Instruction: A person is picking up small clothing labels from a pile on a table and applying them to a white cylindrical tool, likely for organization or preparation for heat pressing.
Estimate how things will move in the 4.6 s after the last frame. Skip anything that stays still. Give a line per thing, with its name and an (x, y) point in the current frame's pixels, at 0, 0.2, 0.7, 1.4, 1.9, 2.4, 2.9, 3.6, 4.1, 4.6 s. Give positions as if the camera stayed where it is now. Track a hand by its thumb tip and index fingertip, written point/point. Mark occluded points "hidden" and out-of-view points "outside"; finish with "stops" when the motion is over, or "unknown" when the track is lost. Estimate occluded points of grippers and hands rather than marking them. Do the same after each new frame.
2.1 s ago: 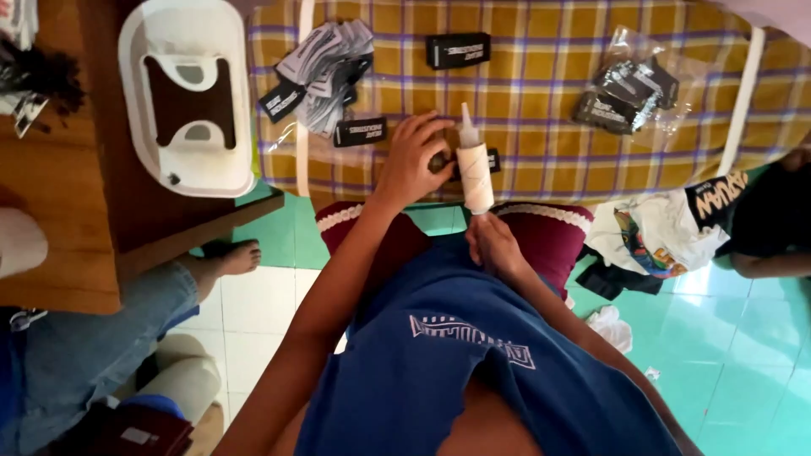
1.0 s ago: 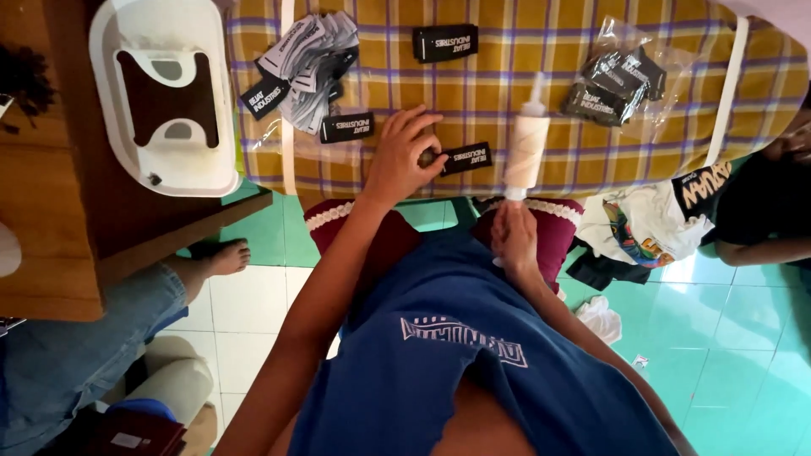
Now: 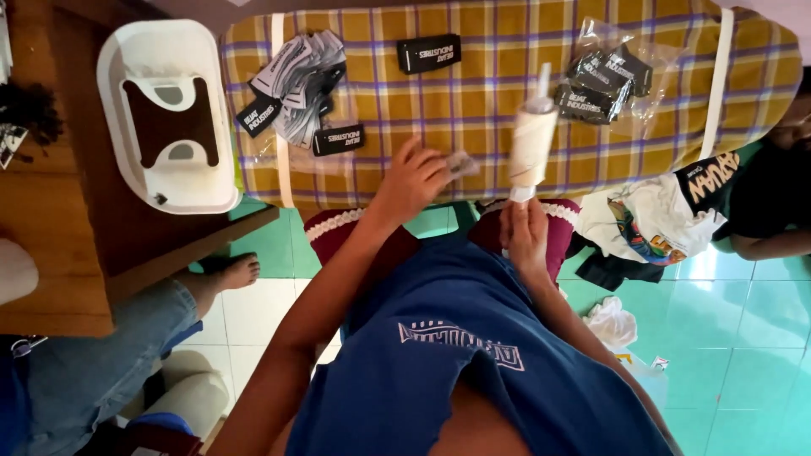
syringe-like roller with white sleeve: (532, 149) (481, 173) (486, 164) (556, 159) (594, 139) (581, 144) (568, 128) (481, 81) (473, 87) (527, 73)
thicker stack of black-and-white labels: (430, 53) (430, 53) (430, 53) (430, 55) (439, 59) (437, 45) (449, 95) (442, 99) stops
left hand: (456, 174)/(449, 173) (445, 203)/(439, 188) (445, 207)/(442, 190) (424, 71)/(413, 52) (428, 65)/(424, 49) (426, 56)/(427, 38) (447, 119)/(452, 112) (432, 124)/(430, 118) (432, 124)/(431, 115) (455, 186)/(445, 162)
right hand: (524, 199)/(505, 214) (489, 218)/(484, 225) (498, 212)/(496, 227) (550, 210)/(531, 217) (576, 194)/(558, 201) (566, 198)/(547, 205) (556, 185)/(537, 194) (496, 128)/(515, 118) (492, 134)/(506, 144) (532, 116)/(534, 129)

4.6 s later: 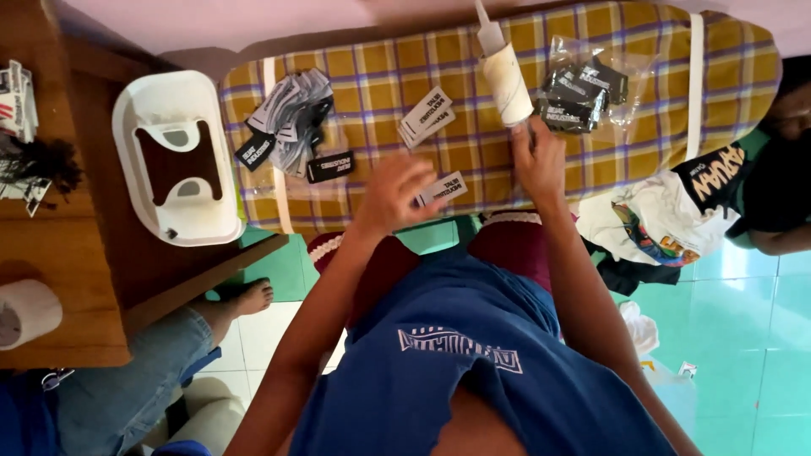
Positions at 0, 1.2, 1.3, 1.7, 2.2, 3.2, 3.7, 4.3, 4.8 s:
syringe-like roller with white sleeve: (507, 86) (485, 199) (443, 198) (535, 159) (536, 124) (546, 119) (557, 123) stops
small stack of black-and-white labels: (440, 191) (440, 195) (440, 191) (443, 193) (439, 195) (428, 119) (429, 117) (425, 122) (429, 109)
left hand: (446, 198)/(435, 177) (421, 218)/(426, 208) (422, 214)/(424, 208) (434, 226)/(427, 208) (439, 217)/(424, 186) (437, 136)/(419, 126) (443, 125)/(431, 94) (442, 141)/(434, 90) (420, 129)/(414, 111)
right hand: (515, 126)/(520, 138) (490, 235)/(484, 248) (463, 240)/(466, 248) (539, 207)/(540, 221) (539, 163)/(524, 181) (548, 158)/(530, 174) stops

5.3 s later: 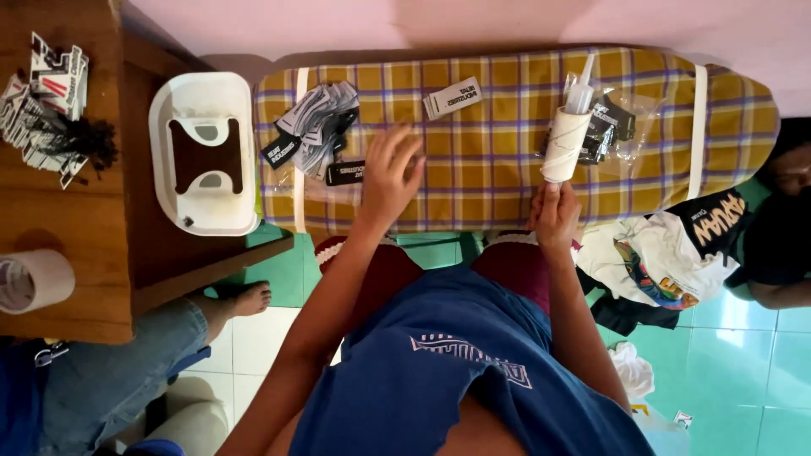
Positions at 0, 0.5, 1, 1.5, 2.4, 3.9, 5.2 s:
syringe-like roller with white sleeve: (565, 146) (563, 151) (525, 223) (516, 225) (486, 203) (467, 204) (458, 213)
small stack of black-and-white labels: (348, 172) (367, 192) (457, 194) (449, 203) (451, 203) (455, 213) (457, 214)
left hand: (423, 157)/(423, 139) (391, 204)/(378, 187) (446, 189)/(433, 193) (448, 231)/(447, 220) (445, 230)/(437, 203) (439, 222)/(442, 216) (465, 248)/(456, 226)
right hand: (558, 182)/(540, 198) (556, 191)/(539, 201) (510, 263)/(506, 262) (490, 284)/(496, 265) (470, 263)/(472, 263) (457, 274)/(452, 269) (449, 272)/(444, 273)

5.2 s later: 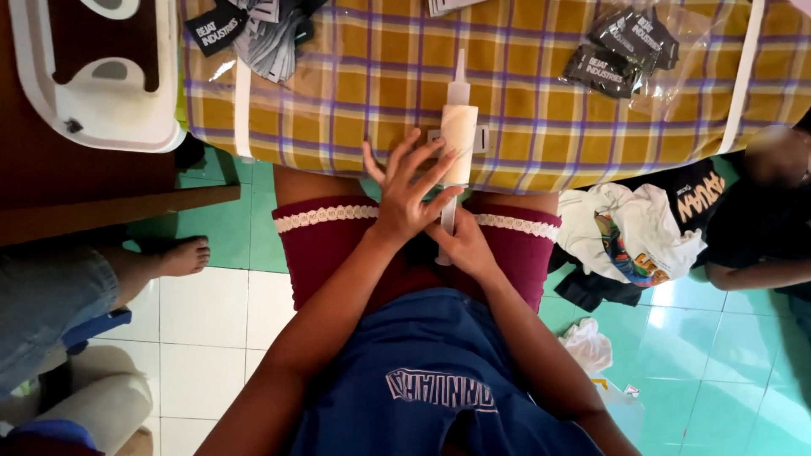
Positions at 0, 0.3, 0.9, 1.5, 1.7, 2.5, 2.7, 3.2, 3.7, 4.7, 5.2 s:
syringe-like roller with white sleeve: (456, 146) (455, 147) (446, 144) (444, 143) (449, 142) (516, 139) (465, 150) (509, 147) (482, 149) (544, 159) (478, 152)
left hand: (465, 189)/(456, 157) (459, 186)/(453, 163) (446, 181)/(434, 161) (442, 180)/(439, 151) (443, 184)/(438, 155) (437, 166)/(443, 153) (438, 164)/(443, 160) (430, 164)/(440, 160) stops
right hand: (436, 224)/(430, 225) (430, 223)/(430, 227) (426, 231)/(428, 229) (431, 228)/(434, 225) (433, 223)/(435, 219) (459, 216)/(466, 210) (444, 232)/(440, 225) (482, 195)/(473, 205) (485, 192)/(458, 203) (514, 203)/(490, 202) (482, 195)/(457, 207)

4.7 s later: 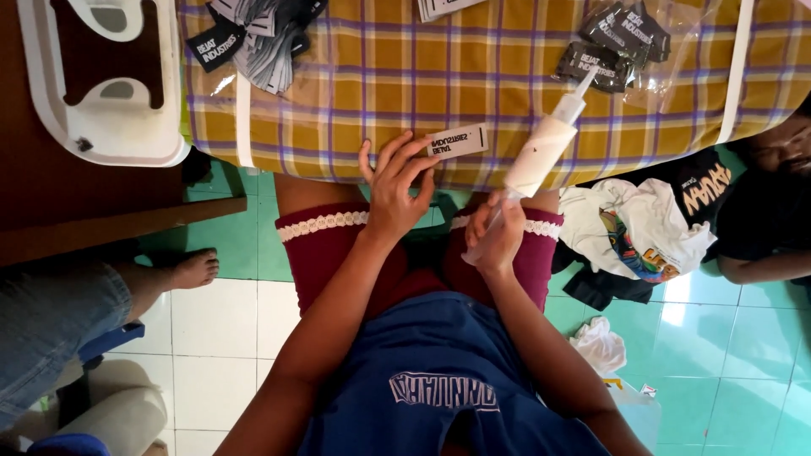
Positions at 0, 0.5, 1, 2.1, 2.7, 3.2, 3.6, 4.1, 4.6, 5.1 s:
syringe-like roller with white sleeve: (540, 157) (474, 153) (504, 150) (493, 147) (469, 151) (520, 157) (458, 153) (526, 155) (484, 141) (454, 148)
right hand: (512, 201)/(489, 202) (480, 196)/(457, 208) (497, 191)/(472, 201) (488, 199)/(466, 194) (476, 196)/(455, 199) (509, 205)/(482, 202) (470, 204)/(444, 193) (503, 208)/(491, 189) (490, 194)/(469, 188) (461, 202)/(444, 199)

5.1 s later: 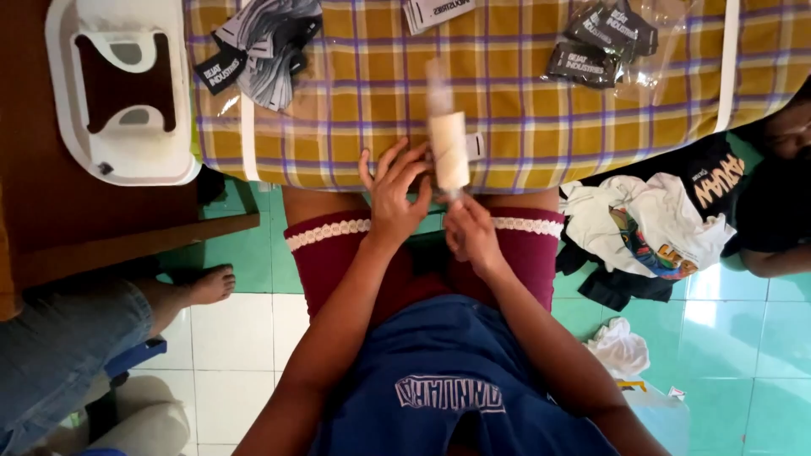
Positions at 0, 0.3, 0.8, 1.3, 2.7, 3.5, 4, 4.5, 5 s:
syringe-like roller with white sleeve: (449, 152) (505, 140) (531, 155) (486, 145) (519, 139) (513, 135) (504, 132) (502, 136) (525, 149)
thicker stack of black-and-white labels: (436, 13) (436, 13) (436, 13) (436, 13) (436, 13) (436, 13) (436, 13) (436, 27) (444, 122)
small stack of black-and-white labels: (454, 148) (453, 148) (434, 154) (433, 150) (447, 7) (436, 2) (436, 2) (438, 25) (445, 120)
left hand: (426, 174)/(432, 169) (430, 174)/(437, 167) (415, 147)/(416, 133) (411, 149)/(412, 134) (444, 30)/(436, 16) (327, 87)/(327, 85) (422, 47)/(416, 16) (430, 44)/(440, 16) (435, 138)/(431, 122)
right hand: (459, 203)/(443, 202) (494, 194)/(474, 195) (506, 205)/(486, 202) (482, 202)/(470, 196) (499, 194)/(487, 189) (492, 190)/(483, 186) (480, 186)/(468, 188) (481, 193)/(471, 192) (496, 202)/(482, 195)

